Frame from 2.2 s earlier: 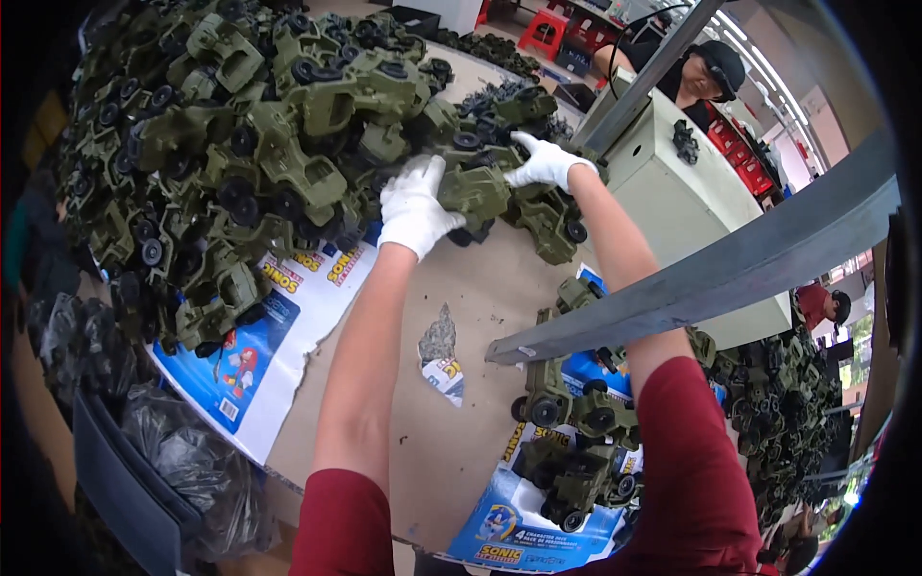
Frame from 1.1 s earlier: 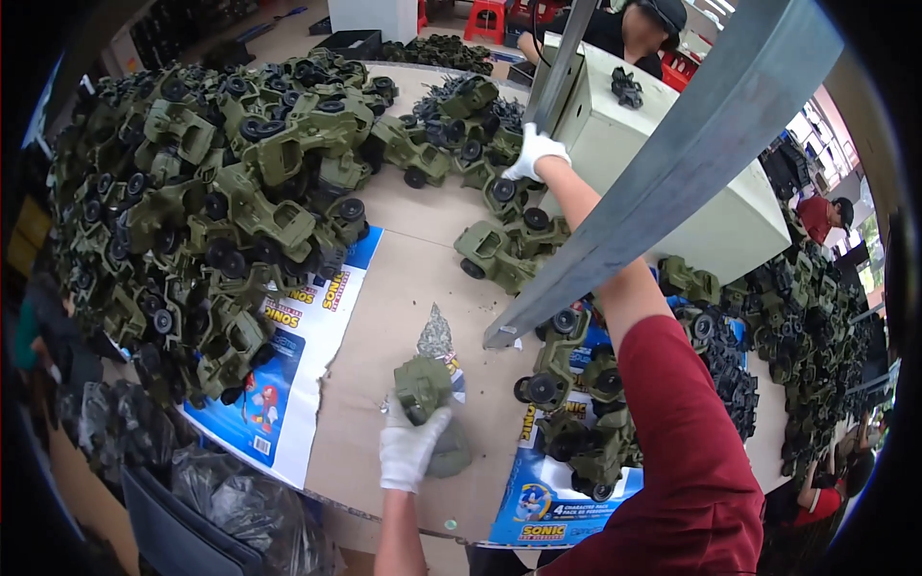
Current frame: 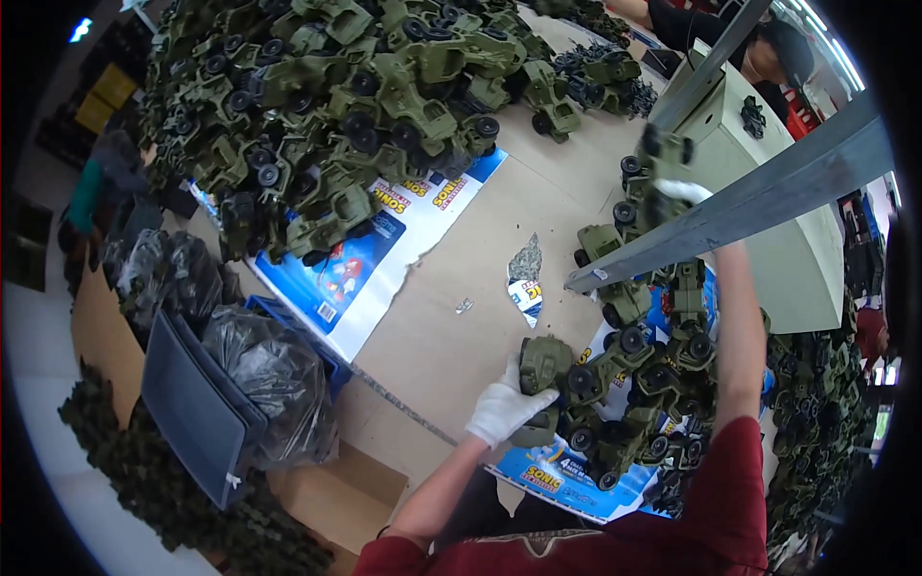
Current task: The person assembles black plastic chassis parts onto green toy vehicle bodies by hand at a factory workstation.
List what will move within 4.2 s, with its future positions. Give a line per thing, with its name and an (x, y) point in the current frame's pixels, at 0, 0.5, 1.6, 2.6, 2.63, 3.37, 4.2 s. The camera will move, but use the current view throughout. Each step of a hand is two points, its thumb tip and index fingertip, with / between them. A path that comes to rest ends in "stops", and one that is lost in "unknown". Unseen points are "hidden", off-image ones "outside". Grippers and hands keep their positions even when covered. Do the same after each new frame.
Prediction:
green toy jeep: (542, 386) (625, 427) stops
green toy jeep: hidden hidden (407, 283) (422, 335) (427, 338) (646, 479) (719, 476)
green toy jeep: hidden hidden hidden (450, 237) (467, 245) (797, 518) hidden
green toy jeep: (663, 173) (634, 200) hidden hidden hidden hidden hidden
left hand: (551, 392)/(509, 351) (382, 116)/(321, 97) (426, 267)/(380, 256) (421, 328)/(416, 298) (417, 334)/(414, 303) (636, 465)/(637, 453) (732, 527)/(727, 517)
right hand: (659, 190)/(653, 192) (458, 195)/(493, 134) (426, 170)/(463, 119) (442, 239)/(444, 241) (467, 257)/(460, 259) (806, 529)/(807, 505) unknown

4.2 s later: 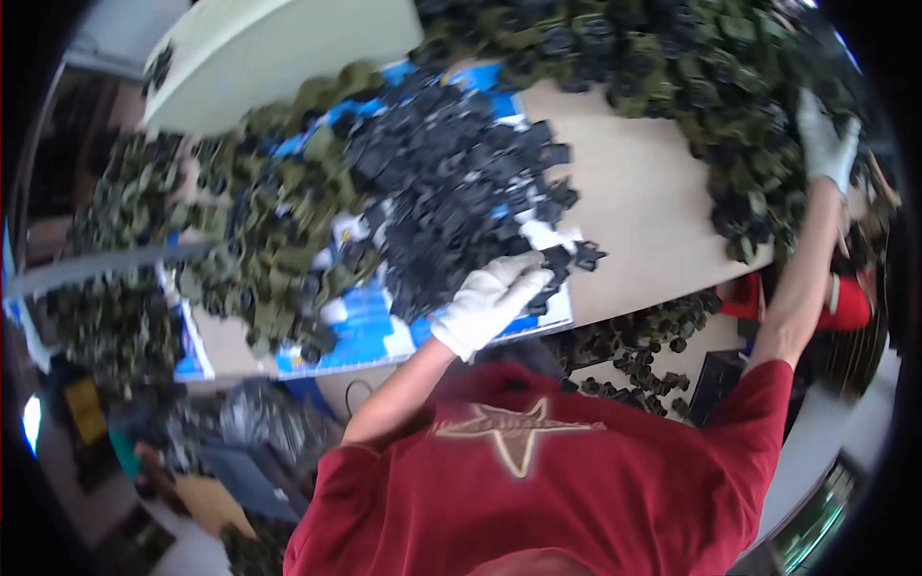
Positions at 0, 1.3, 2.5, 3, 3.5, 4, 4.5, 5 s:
green toy jeep: (339, 274) (405, 326) (456, 351) (456, 339) (466, 348) (649, 150) stops
green toy jeep: hidden (304, 216) (304, 216) (304, 216) (304, 216) (318, 188) (290, 235) (393, 338)
black plastic grille part: (585, 256) (584, 245) (494, 285) (456, 282) (453, 294) hidden hidden hidden
left hand: (541, 279)/(541, 264) (398, 315)/(400, 293) (476, 335)/(481, 293) (470, 341)/(452, 282) (470, 314)/(457, 277) (335, 224)/(300, 196) (229, 280)/(232, 265) (416, 349)/(406, 287)
right hand: (835, 121)/(822, 98) (580, 246)/(608, 229) (516, 295)/(493, 269) (478, 292)/(465, 270) (476, 303)/(478, 276) (622, 227)/(631, 221) (426, 242)/(429, 211) (420, 323)/(435, 295)

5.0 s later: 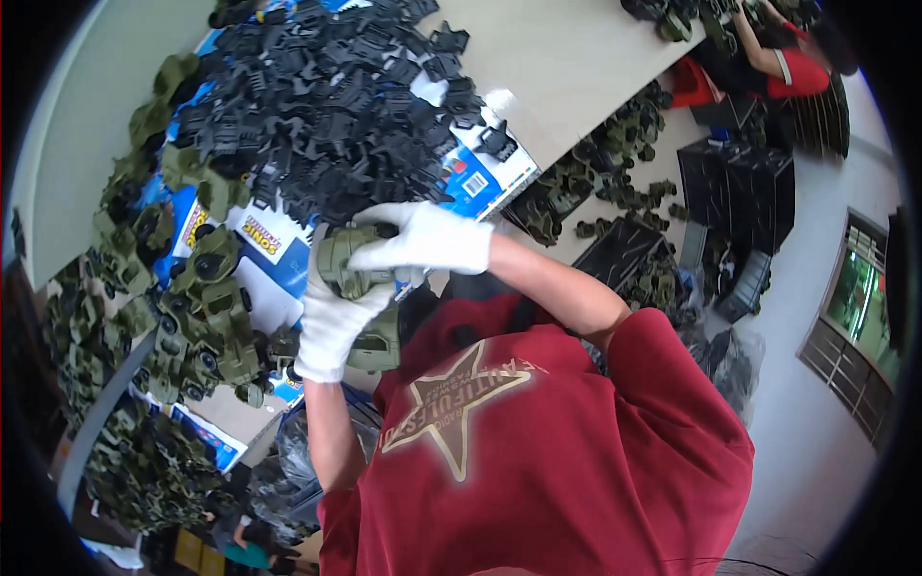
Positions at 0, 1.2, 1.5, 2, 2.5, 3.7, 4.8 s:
green toy jeep: (360, 295) (437, 247) (414, 265) (423, 273) (416, 284) (404, 295) (534, 75)
black plastic grille part: hidden (537, 96) (517, 115) (437, 170) (423, 179) (382, 214) hidden
left hand: (388, 293)/(338, 233) (460, 233)/(414, 171) (438, 245)/(406, 184) (455, 249)/(430, 192) (447, 256)/(427, 200) (418, 267)/(369, 202) (290, 220)/(276, 209)
right hand: (372, 263)/(374, 222) (532, 115)/(532, 81) (526, 130)/(518, 99) (459, 182)/(428, 160) (446, 180)/(411, 169) (403, 265)/(384, 192) (586, 55)/(570, 49)

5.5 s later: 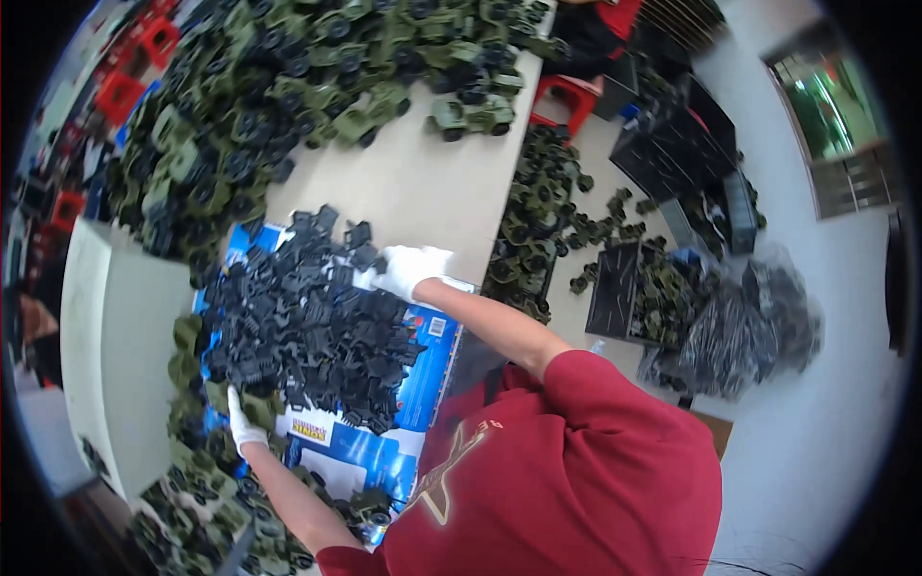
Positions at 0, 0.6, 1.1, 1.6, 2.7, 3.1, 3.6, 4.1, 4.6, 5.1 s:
green toy jeep: (311, 509) (311, 509) (311, 509) (311, 509) (358, 439) (399, 431) (404, 430) (409, 424) (405, 446) hidden
green toy jeep: (245, 403) (296, 451) (392, 425) (326, 229) stops
black plastic grille part: (377, 262) (429, 226) (362, 322) (484, 178) (382, 435) (357, 359) (365, 361) (360, 373) (362, 406) hidden
left hand: (230, 387)/(244, 386) (278, 451)/(285, 437) (405, 406)/(363, 380) (309, 407)/(292, 414) (301, 446)/(299, 413) (358, 407)/(356, 377) (354, 402)/(370, 372) (361, 402)/(363, 374) (367, 416)/(353, 401) (263, 445)/(281, 480)
right hand: (370, 282)/(386, 267) (440, 221)/(436, 199) (380, 320)/(352, 312) (494, 174)/(482, 175) (399, 440)/(362, 417) (368, 347)/(349, 344) (376, 358)/(354, 354) (372, 366)/(357, 371) (383, 419)/(355, 399) (397, 158)/(415, 129)

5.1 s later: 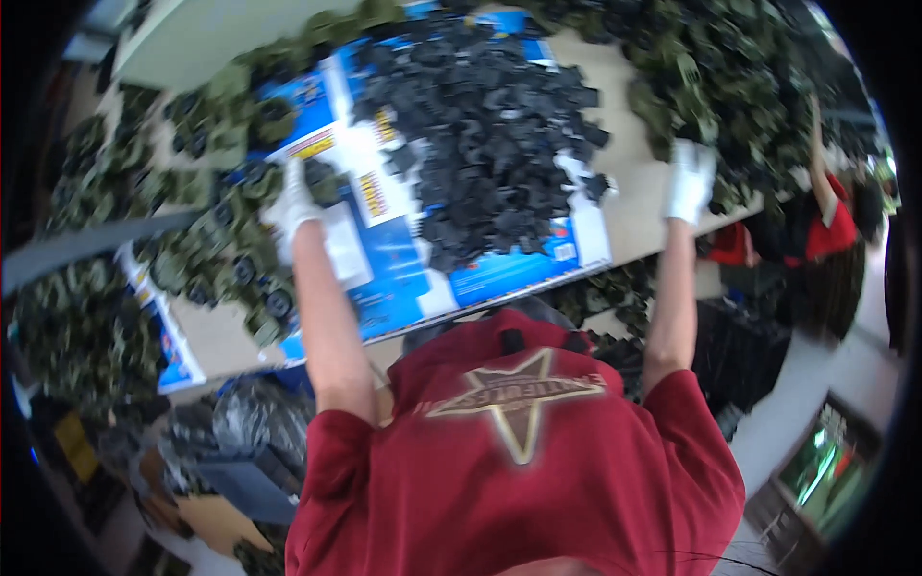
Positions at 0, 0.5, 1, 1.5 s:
green toy jeep: (300, 184) (357, 201) (349, 247) (471, 285)
black plastic grille part: (595, 186) (612, 189) (613, 177) (496, 203)
left hand: (297, 162)/(264, 206) (393, 225)/(326, 180) (368, 225)/(322, 188) (501, 277)/(476, 224)
right hand: (679, 142)/(698, 145) (606, 183)/(610, 181) (597, 194)/(607, 167) (512, 207)/(479, 190)

